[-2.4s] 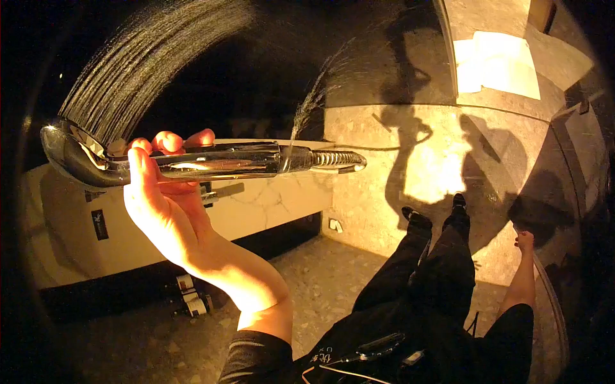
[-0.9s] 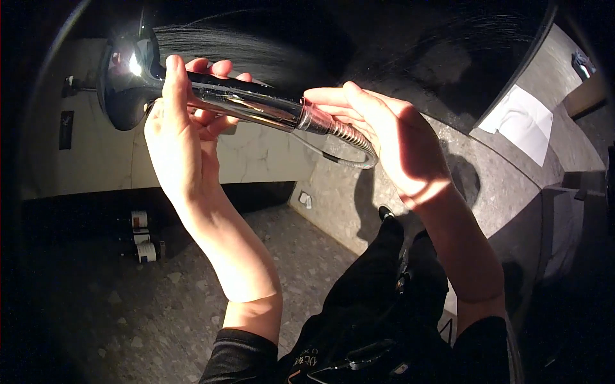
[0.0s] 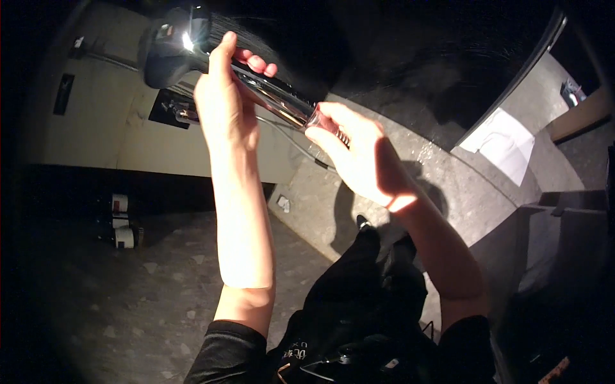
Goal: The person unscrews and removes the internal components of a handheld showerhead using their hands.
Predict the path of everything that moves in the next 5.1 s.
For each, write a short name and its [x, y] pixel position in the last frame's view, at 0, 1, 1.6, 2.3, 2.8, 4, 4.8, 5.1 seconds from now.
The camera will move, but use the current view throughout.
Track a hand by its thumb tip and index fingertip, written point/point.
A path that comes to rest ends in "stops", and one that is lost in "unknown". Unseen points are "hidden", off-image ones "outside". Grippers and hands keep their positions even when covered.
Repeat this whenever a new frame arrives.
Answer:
chrome handheld showerhead: [240, 75] [264, 58] [259, 53] [245, 54] [257, 45] [269, 50] [247, 47] [266, 48]
metal shower hose with connector nut: [338, 136] [348, 172] [334, 158] [321, 155] [340, 158] [308, 164] [333, 174] [350, 167]
left hand: [227, 36]/[243, 53] [290, 31]/[282, 64] [272, 22]/[257, 58] [271, 26]/[249, 70] [289, 27]/[292, 56] [255, 98]/[262, 91] outside/[242, 43] outside/[269, 30]
right hand: [313, 130]/[322, 125] [326, 126]/[338, 133] [319, 134]/[324, 110] [320, 131]/[319, 110] [313, 115]/[328, 108] [294, 107]/[300, 95] [307, 124]/[329, 140] [335, 106]/[351, 115]

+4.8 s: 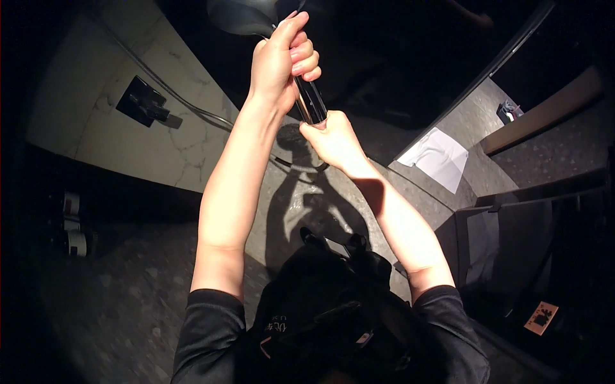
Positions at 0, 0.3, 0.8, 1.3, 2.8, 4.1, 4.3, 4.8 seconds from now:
chrome handheld showerhead: [285, 53] [299, 58] [294, 71] [288, 75] [234, 115] [221, 127] [224, 130] [222, 136]
metal shower hose with connector nut: [319, 167] [329, 164] [347, 178] [337, 179] [337, 189] [339, 166] [334, 186] [329, 184]
left hand: [303, 15]/[284, 48] [317, 17]/[307, 46] [311, 38]/[297, 62] [296, 30]/[292, 61] [233, 64]/[229, 108] [219, 80]/[223, 120] [225, 81]/[227, 124] [228, 84]/[232, 129]
right hand: [300, 125]/[318, 139] [321, 114]/[332, 123] [337, 138]/[323, 146] [334, 137]/[344, 126] [324, 165]/[311, 174] [318, 168]/[322, 154] [322, 165]/[314, 176] [325, 166]/[312, 164]

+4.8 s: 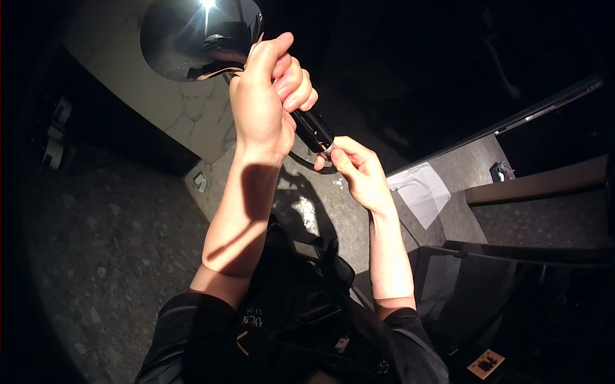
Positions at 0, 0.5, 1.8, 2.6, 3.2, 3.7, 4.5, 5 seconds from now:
chrome handheld showerhead: [255, 79] hidden [251, 91] [354, 78] [369, 81] [357, 82] [330, 63] [328, 70]
metal shower hose with connector nut: [329, 170] [329, 168] [352, 151] [383, 112] [376, 116] [371, 114] [363, 109] [366, 112]
right hand: [331, 151]/[318, 146] [329, 152]/[319, 149] [337, 159]/[358, 143] [375, 119]/[382, 97] [369, 126]/[376, 106] [364, 131]/[379, 114] [367, 127]/[355, 118] [368, 132]/[363, 120]

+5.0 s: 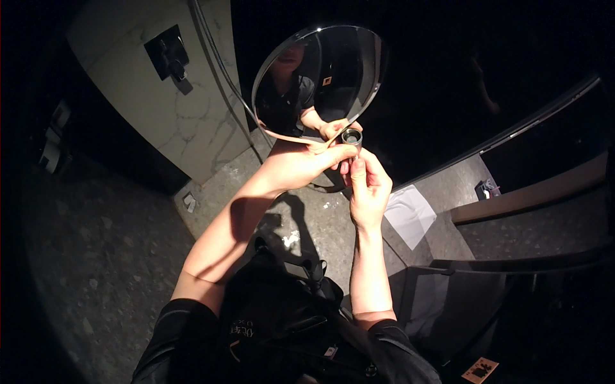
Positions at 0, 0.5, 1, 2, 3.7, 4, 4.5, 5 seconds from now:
chrome handheld showerhead: [317, 101] [302, 126] [301, 134] [318, 114] [355, 121] [360, 131] [356, 130] [373, 168]
metal shower hose with connector nut: [352, 140] [352, 169] [353, 175] [353, 168] [354, 177] [349, 176] [348, 177] [354, 180]
left hand: [356, 147]/[359, 138] [340, 180]/[345, 157] [337, 177]/[342, 149] [348, 179]/[350, 136] [348, 176]/[338, 169] [341, 174]/[315, 171] [340, 174]/[331, 175] [336, 196]/[336, 178]
right hand: [353, 159]/[349, 148] [348, 172]/[350, 150] [349, 172]/[351, 157] [346, 179]/[354, 159] [344, 187]/[352, 166] [338, 184]/[346, 166] [336, 186]/[344, 167] [347, 185]/[349, 177]

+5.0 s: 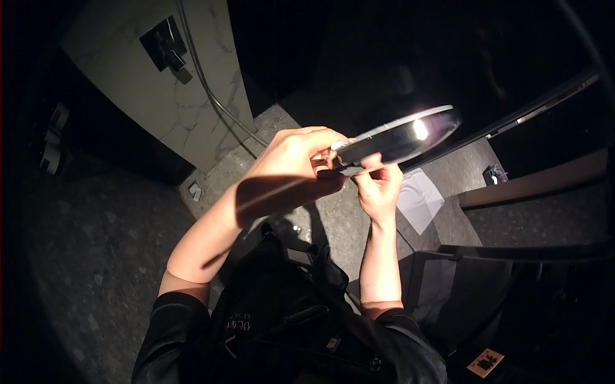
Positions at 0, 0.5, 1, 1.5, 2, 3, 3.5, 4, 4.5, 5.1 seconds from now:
chrome handheld showerhead: [380, 144] [367, 121] [329, 100] [306, 91] [374, 98] [434, 146] [442, 154] [415, 142] [374, 121] [356, 112]
metal shower hose with connector nut: [359, 157] [365, 160] [360, 155] [342, 185] [348, 177] [345, 160] [342, 161] [325, 159] [319, 167] [301, 167]
left hand: [339, 174]/[339, 155] [331, 167]/[319, 160] [342, 147]/[343, 141] [332, 104]/[336, 125] [386, 119]/[368, 119] [338, 174]/[336, 161] [319, 150]/[317, 143] [322, 159]/[309, 164] [309, 170]/[298, 170] [289, 167]/[285, 163]
right hand: [352, 164]/[354, 155] [347, 157]/[356, 150] [350, 164]/[360, 144] [346, 195]/[331, 173] [352, 193]/[341, 170] [341, 162]/[349, 148] [336, 162]/[346, 146] [322, 164]/[328, 146] [296, 180]/[307, 152] [295, 179]/[295, 155]

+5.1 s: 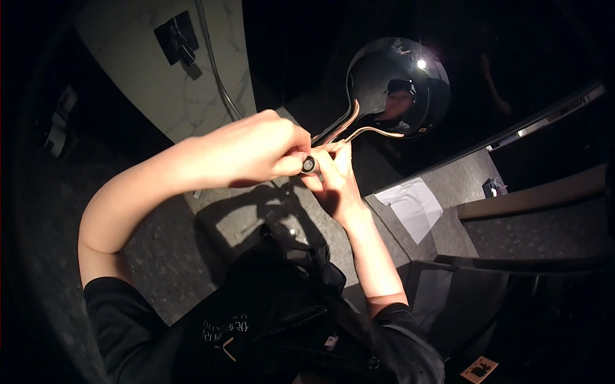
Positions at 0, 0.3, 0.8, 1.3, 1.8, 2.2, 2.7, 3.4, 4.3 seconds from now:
chrome handheld showerhead: [365, 115] [366, 120] [348, 121] [337, 121] [360, 124] [350, 119] [355, 119] [351, 121] [368, 125]
metal shower hose with connector nut: [309, 165] [305, 172] [299, 176] [297, 176] [301, 167] [295, 173] [299, 171] stops
left hand: [298, 163]/[294, 160] [307, 173]/[286, 169] [283, 173]/[273, 169] [286, 171]/[275, 166] [273, 167]/[289, 158] [281, 175]/[289, 167] [282, 170]/[290, 166] [282, 169]/[293, 170] [298, 185]/[297, 155]
right hand: [302, 177]/[304, 153] [305, 180]/[302, 158] [289, 186]/[291, 160] [292, 186]/[293, 164] [294, 180]/[304, 159] [289, 185]/[294, 162] [293, 183]/[298, 162] [301, 184]/[301, 162] [305, 183]/[302, 162]

